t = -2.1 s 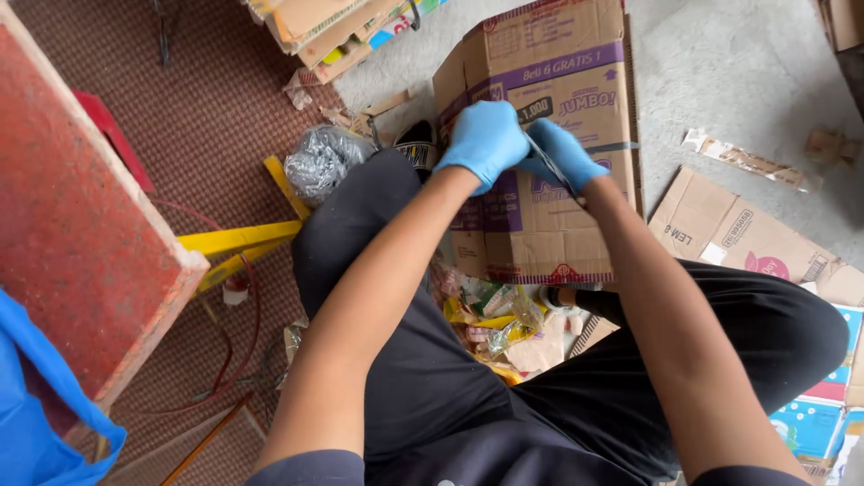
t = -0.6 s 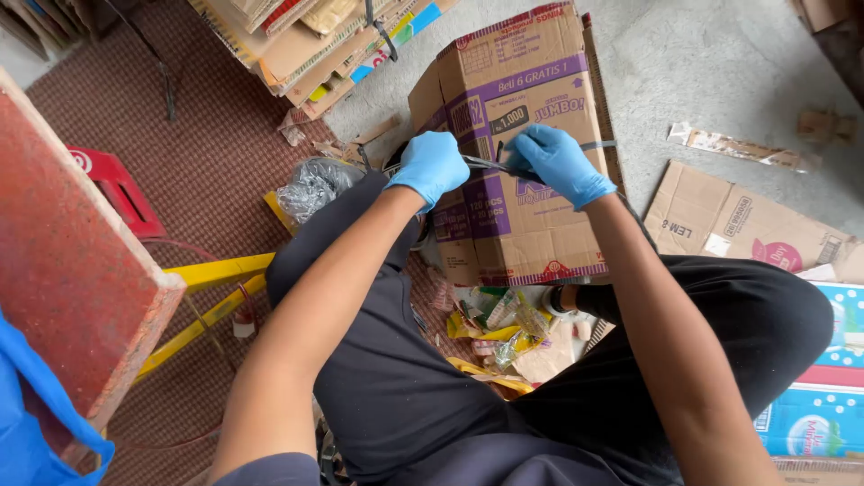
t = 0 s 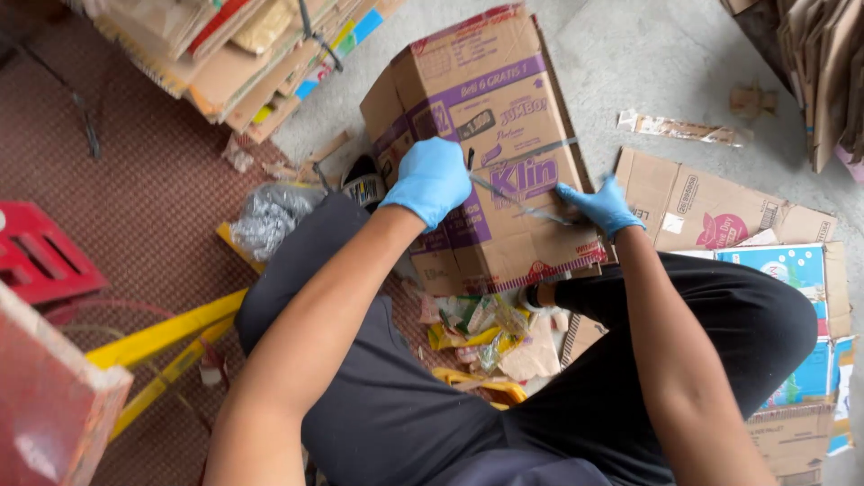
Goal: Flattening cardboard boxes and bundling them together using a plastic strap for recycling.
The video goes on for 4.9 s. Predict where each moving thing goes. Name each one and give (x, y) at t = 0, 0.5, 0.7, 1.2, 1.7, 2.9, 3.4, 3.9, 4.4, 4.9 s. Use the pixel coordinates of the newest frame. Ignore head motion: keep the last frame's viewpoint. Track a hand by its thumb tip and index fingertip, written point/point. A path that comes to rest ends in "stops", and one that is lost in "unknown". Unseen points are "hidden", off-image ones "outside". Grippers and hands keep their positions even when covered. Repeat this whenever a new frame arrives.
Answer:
brown and purple So Klin cardboard bundle: (486, 155) (519, 181) (528, 181) (549, 157) (538, 156) (521, 154) (525, 152) (507, 159) stops
dark gray plastic strap: (489, 186) (564, 166) (613, 160) (583, 188) (522, 151) (568, 137) (560, 142) (530, 128) (528, 143) (529, 153)
left hand: (462, 178)/(455, 175) (542, 155)/(538, 152) (576, 153)/(574, 159) (580, 184)/(567, 186) (503, 174)/(524, 148) (545, 156)/(548, 112) (552, 111)/(522, 94) (516, 128)/(538, 113) (515, 150)/(514, 155) (509, 158)/(514, 165)
right hand: (544, 188)/(592, 172) (592, 183)/(604, 172) (666, 172)/(664, 156) (549, 148)/(543, 148) (542, 158)/(542, 163) (571, 149)/(593, 158) (554, 169)/(564, 177) (545, 128)/(559, 136) (551, 137)/(565, 151) (574, 128)/(577, 141)

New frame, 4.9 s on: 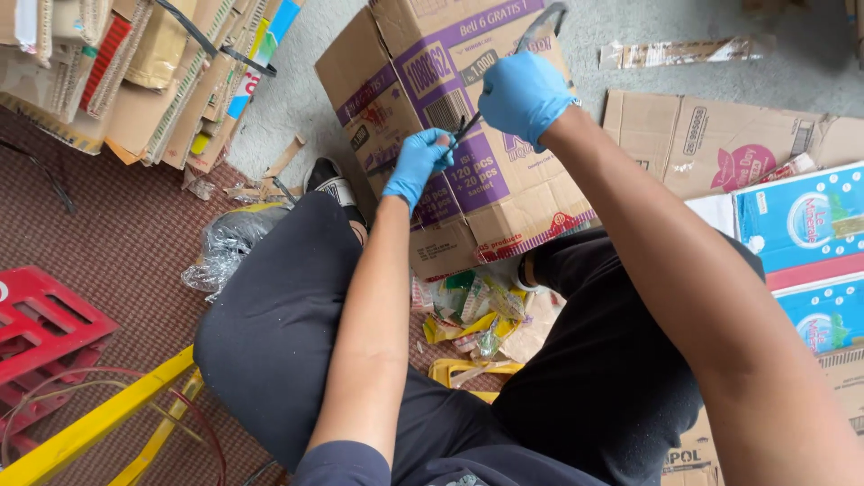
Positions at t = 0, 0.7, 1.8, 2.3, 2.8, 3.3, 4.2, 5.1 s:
dark gray plastic strap: (466, 130) (462, 122) (453, 138) (445, 148) (442, 155) (435, 158) (435, 163) (432, 136)
left hand: (450, 137)/(456, 144) (451, 137)/(456, 135) (428, 130)/(431, 140) (410, 144)/(417, 149) (410, 144)/(416, 148) (418, 132)/(422, 138) (418, 135)/(426, 141) (414, 131)/(417, 139)
right hand: (506, 93)/(510, 109) (485, 107)/(477, 102) (457, 167)/(462, 168) (745, 88)/(713, 95) (630, 193)/(610, 192) (475, 241)/(470, 256) (454, 209)/(465, 224) (442, 159)/(442, 162)

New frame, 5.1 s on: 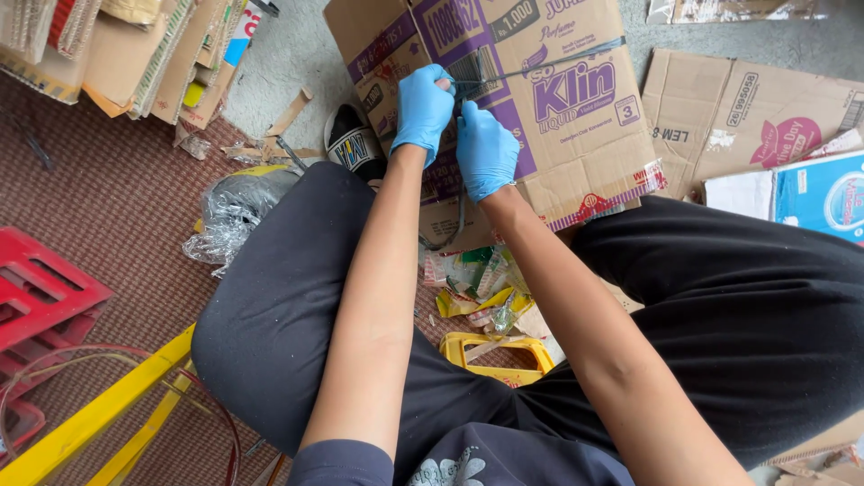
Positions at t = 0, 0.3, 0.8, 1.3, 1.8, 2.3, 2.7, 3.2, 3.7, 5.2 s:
dark gray plastic strap: (462, 92) (462, 88) (456, 83) (475, 87) (478, 83) (478, 83) (481, 81) (467, 90) (460, 86) (518, 62)
left hand: (442, 85)/(445, 95) (447, 80)/(451, 94) (452, 72)/(446, 95) (450, 75)/(438, 93) (449, 79)/(442, 98) (451, 79)/(454, 93) (454, 83)/(457, 95) (448, 81)/(456, 94) (457, 95)/(456, 82) (473, 70)/(410, 35)
right hand: (471, 119)/(471, 123) (457, 97)/(469, 91) (475, 76)/(472, 84) (485, 52)/(492, 38) (511, 61)/(498, 14) (515, 51)/(520, 65) (507, 55)/(505, 60) (487, 80)/(485, 68) (492, 76)/(484, 77) (605, 7)/(647, 27)

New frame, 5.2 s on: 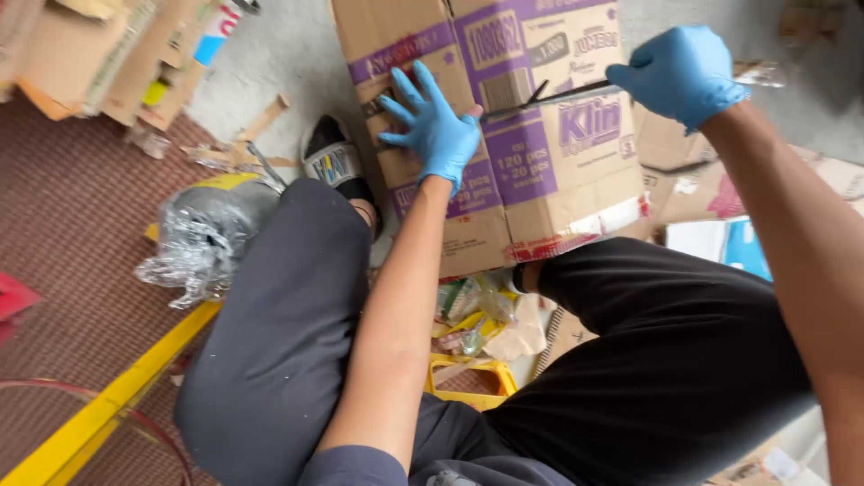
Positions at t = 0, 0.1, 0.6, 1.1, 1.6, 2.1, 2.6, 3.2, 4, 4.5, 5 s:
dark gray plastic strap: (520, 105) (519, 106) (506, 128) (506, 117) (501, 111) (500, 115) (505, 146) (491, 139) (479, 133) (494, 124) (518, 108)
left hand: (473, 105)/(412, 62) (471, 105)/(411, 63) (494, 90)/(473, 109) (472, 128)/(475, 122) (465, 125)/(479, 102) (471, 120)/(475, 120) (473, 128)/(470, 129) (472, 135)/(470, 136) (445, 124)/(460, 123) (471, 101)/(471, 109) (506, 103)/(530, 65)
right hand: (611, 66)/(648, 93) (609, 65)/(651, 93) (551, 115)/(533, 131) (567, 86)/(565, 106) (516, 75)/(556, 80) (567, 153)/(570, 162) (575, 156)/(565, 154) (485, 163)/(483, 160) (454, 171)/(460, 136) (471, 165)/(470, 148) (660, 70)/(651, 91)

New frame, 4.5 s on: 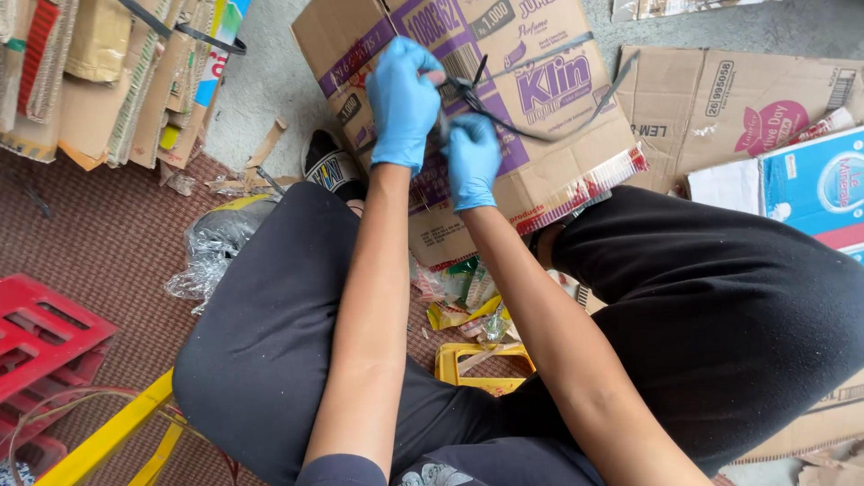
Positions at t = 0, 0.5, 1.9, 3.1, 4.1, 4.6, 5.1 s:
dark gray plastic strap: (462, 92) (471, 68) (614, 125) (403, 164) (554, 124) (616, 108) (452, 43)
left hand: (433, 74)/(431, 80) (466, 68)/(478, 25) (588, 140)/(579, 141) (455, 78)/(461, 90) unknown
right hand: (451, 138)/(447, 121) outside/(587, 14) (691, 112)/(723, 139) (502, 164)/(504, 171) (807, 224)/(811, 234) (578, 409)/(576, 403) (637, 350)/(644, 337)

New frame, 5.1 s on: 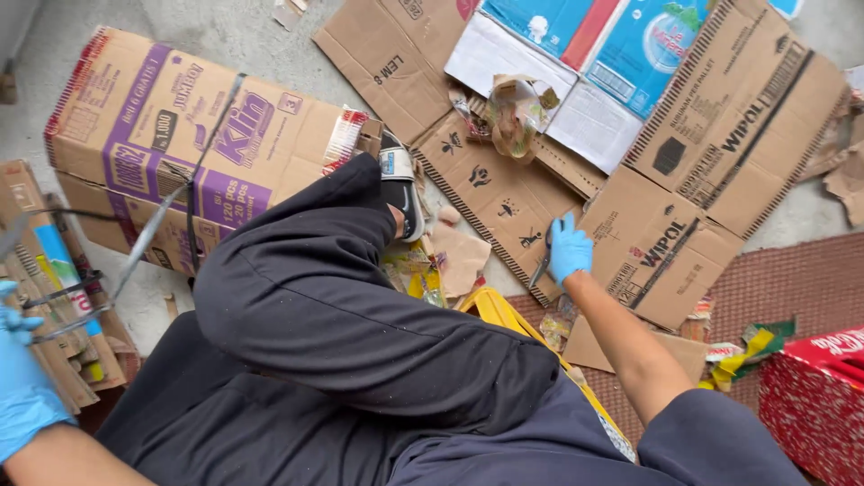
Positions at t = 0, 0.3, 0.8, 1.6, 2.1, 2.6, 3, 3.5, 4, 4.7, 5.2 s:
dark gray plastic strap: (186, 186) (195, 178) (196, 182) (122, 243) (147, 248) (129, 237) (102, 220) (96, 219) (74, 247) (96, 266) (96, 266)
dark-handled scissors: (543, 266) (543, 266) (512, 236) (431, 364) (398, 326) outside outside (101, 203) (97, 237) (95, 228) outside
left hand: (12, 296)/(17, 276) (12, 290)/(37, 298) outside outside outside/(27, 266) outside outside outside outside outside outside
right hand: (559, 243)/(556, 229) (570, 229)/(558, 226) (528, 242)/(543, 252) (575, 286)/(579, 248) (535, 168)/(556, 176) (68, 58)/(7, 31) (36, 168)/outside (230, 162)/(236, 135) (221, 178)/(219, 164) (207, 165)/(208, 164) (100, 147)/(102, 129)

